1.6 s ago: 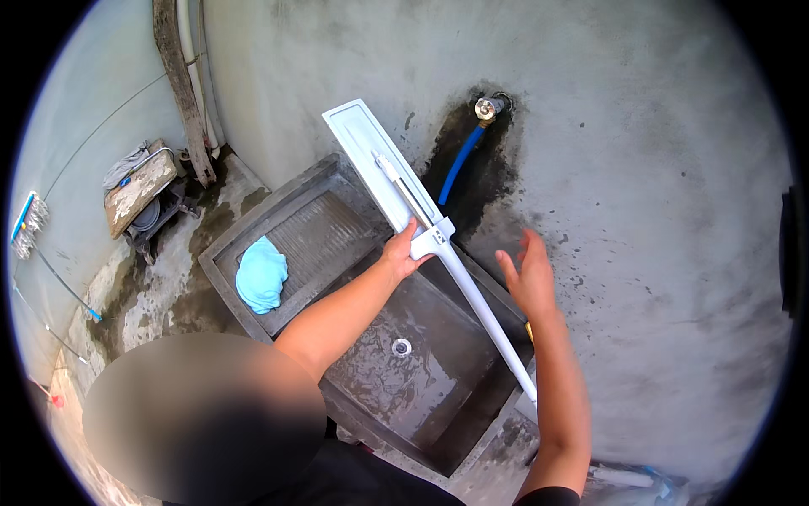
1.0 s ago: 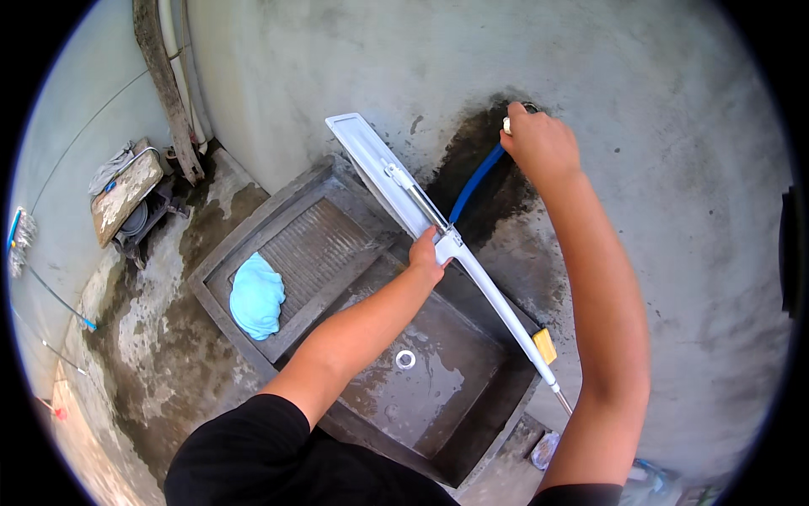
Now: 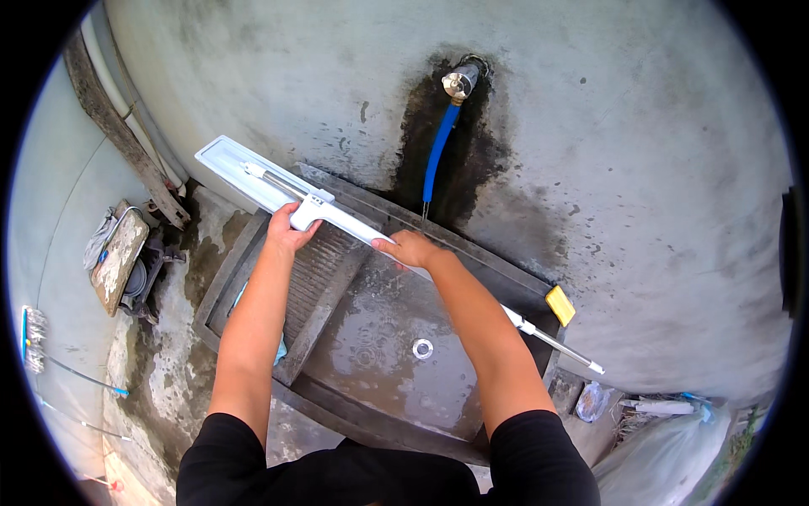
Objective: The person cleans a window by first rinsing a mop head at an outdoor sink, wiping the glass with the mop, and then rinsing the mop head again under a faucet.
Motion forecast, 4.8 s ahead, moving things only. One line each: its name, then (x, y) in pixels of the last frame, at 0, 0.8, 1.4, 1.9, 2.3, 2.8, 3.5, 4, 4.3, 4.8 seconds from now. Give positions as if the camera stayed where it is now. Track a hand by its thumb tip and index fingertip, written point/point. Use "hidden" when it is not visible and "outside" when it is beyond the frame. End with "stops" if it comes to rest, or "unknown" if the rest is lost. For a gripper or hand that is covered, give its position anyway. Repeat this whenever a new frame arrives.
white flat mop with metal pole: (402, 253) (405, 322) stops
left hand: (296, 205)/(304, 202) (371, 277)/(371, 281) (430, 278)/(426, 278) (433, 278)/(427, 280) (431, 259)/(431, 266) (424, 250)/(426, 255) (437, 265)/(437, 253) (411, 238)/(417, 239) (426, 236)/(430, 238) (422, 241)/(423, 241)
right hand: (374, 245)/(394, 259) (421, 319)/(430, 316) (425, 241)/(422, 239) (350, 306)/(344, 285) (447, 252)/(448, 248) (431, 260)/(425, 258) (414, 245)/(405, 244) (424, 239)/(421, 238) (401, 248)/(388, 249) (402, 304)/(417, 272)

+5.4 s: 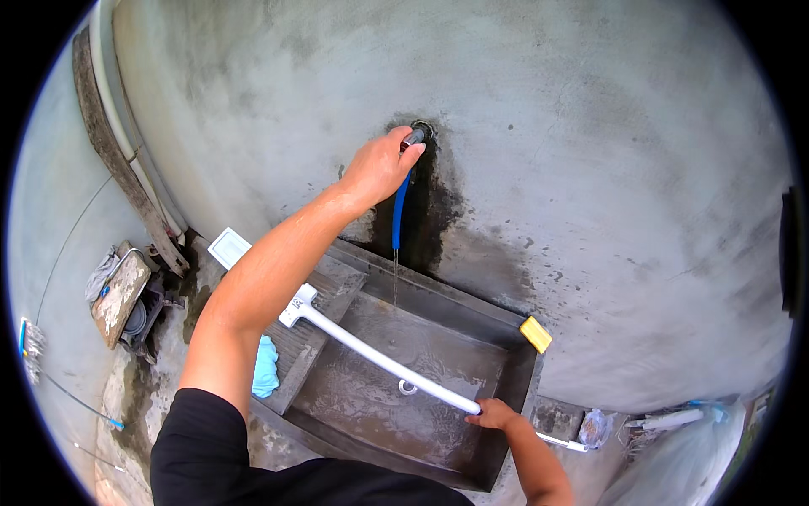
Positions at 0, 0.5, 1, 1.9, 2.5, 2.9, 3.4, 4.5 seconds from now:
white flat mop with metal pole: (389, 364) (388, 387) (374, 427) outside outside hidden hidden hidden
left hand: (422, 151)/(408, 130) (378, 213)/(365, 183) outside outside outside unknown
right hand: (467, 422)/(476, 413) (471, 445)/(480, 435) (478, 464)/(489, 454) outside outside outside outside outside

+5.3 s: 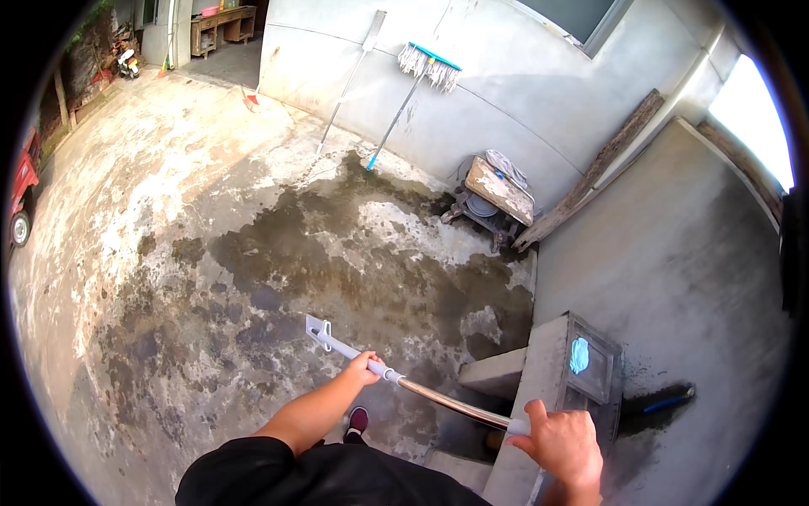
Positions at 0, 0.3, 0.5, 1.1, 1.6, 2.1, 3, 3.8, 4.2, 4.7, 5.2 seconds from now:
white flat mop with metal pole: (360, 359) (226, 364) (134, 407) (160, 453) (199, 387) (187, 406) (195, 405) (131, 378) (258, 375) (140, 320) (286, 287)
left hand: (372, 351)/(368, 355) (236, 354)/(237, 360) (144, 391)/(149, 400) (169, 434)/(173, 439) (213, 374)/(215, 381) (201, 390)/(204, 397) (209, 389)/(215, 396) (147, 361)/(153, 368) (275, 362)/(275, 366) (151, 306)/(158, 317) (298, 289)/(298, 292)
right hand: (508, 445)/(537, 419) (395, 373)/(416, 361) (314, 360)/(319, 347) (285, 401)/(268, 369) (357, 385)/(357, 376) (342, 396)/(346, 388) (355, 385)/(354, 381) (317, 376)/(317, 372) (405, 369)/(404, 364) (359, 358)/(367, 351) (455, 324)/(461, 319)

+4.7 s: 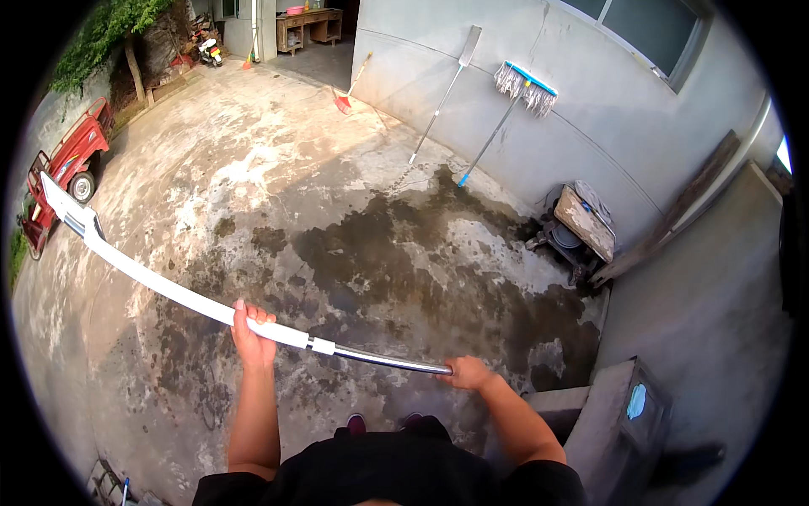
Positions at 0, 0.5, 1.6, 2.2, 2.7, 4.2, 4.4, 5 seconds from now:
white flat mop with metal pole: (221, 312) (377, 296) (518, 86) (589, 36) (590, 34) (563, 64) (548, 58) (551, 70)
left hand: (238, 301)/(244, 313) (385, 297)/(385, 301) (540, 98)/(537, 95) (588, 65)/(586, 61) (585, 55)/(587, 57) outside/(549, 1) (540, 3)/(543, 5) (537, 15)/(537, 10)
right hand: (442, 376)/(451, 370) (537, 354)/(542, 349) (520, 241)/(523, 248) (566, 108)/(562, 112) (565, 92)/(559, 96) (553, 156)/(554, 160) (549, 174)/(550, 177) (563, 178)/(565, 182)

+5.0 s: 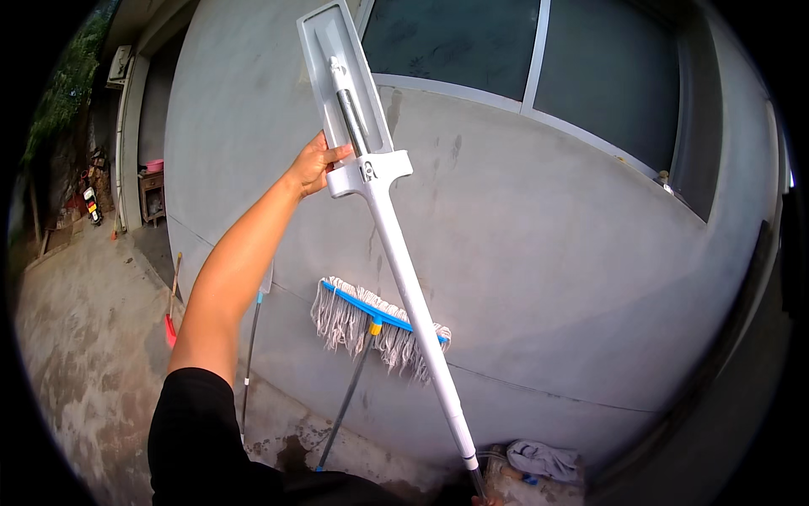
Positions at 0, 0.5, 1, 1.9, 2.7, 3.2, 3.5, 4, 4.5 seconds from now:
white flat mop with metal pole: (416, 310) (404, 328) (425, 256) (511, 154) (500, 25) (410, 33) (406, 66) (481, 117) (508, 120)
left hand: (349, 150)/(351, 132) (298, 136)/(293, 120) (343, 115)/(335, 128) (517, 242)/(509, 250) (521, 89)/(502, 72) (434, 94)/(419, 74) (458, 144)/(441, 140) (604, 204)/(588, 211) (644, 195)/(629, 200)
right hand: (475, 499)/(480, 497) outside (439, 480)/(441, 492) (479, 364)/(453, 355) (489, 181)/(458, 183) (411, 171)/(400, 193) (454, 246)/(447, 270) (661, 330)/(656, 362) (718, 317)/(708, 347)

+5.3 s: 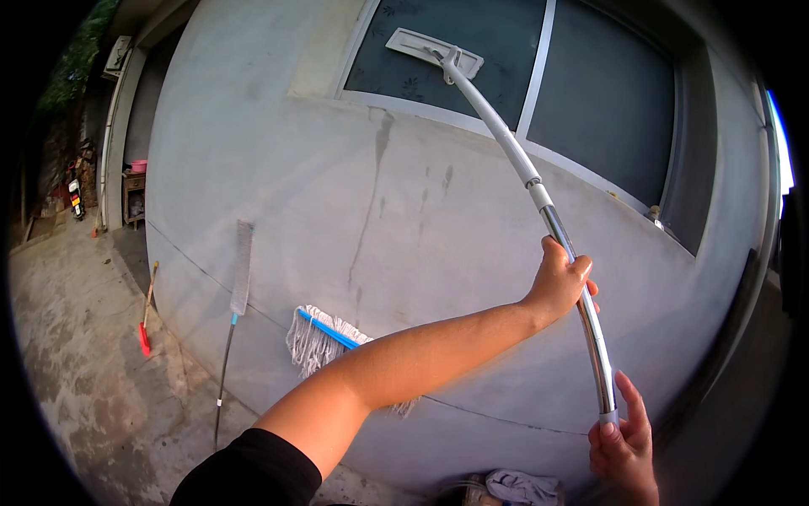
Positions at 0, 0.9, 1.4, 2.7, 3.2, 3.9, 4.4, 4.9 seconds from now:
white flat mop with metal pole: (503, 135) (572, 176) (587, 225) (567, 190) (632, 235) (609, 84) (654, 121) (667, 123)
left hand: (589, 261)/(572, 249) (621, 303)/(606, 285) (675, 357)/(658, 345) (658, 260)/(642, 263) (675, 326)/(657, 309) (641, 169)/(616, 133) (660, 221)/(647, 193) (676, 195)/(666, 183)
right hand: (607, 423)/(618, 381) (605, 443)/(616, 411) (676, 493)/(681, 457) (727, 446)/(731, 409) (672, 503)/(683, 469) (641, 254)/(642, 239) (647, 298)/(650, 280) (673, 263)/(677, 246)

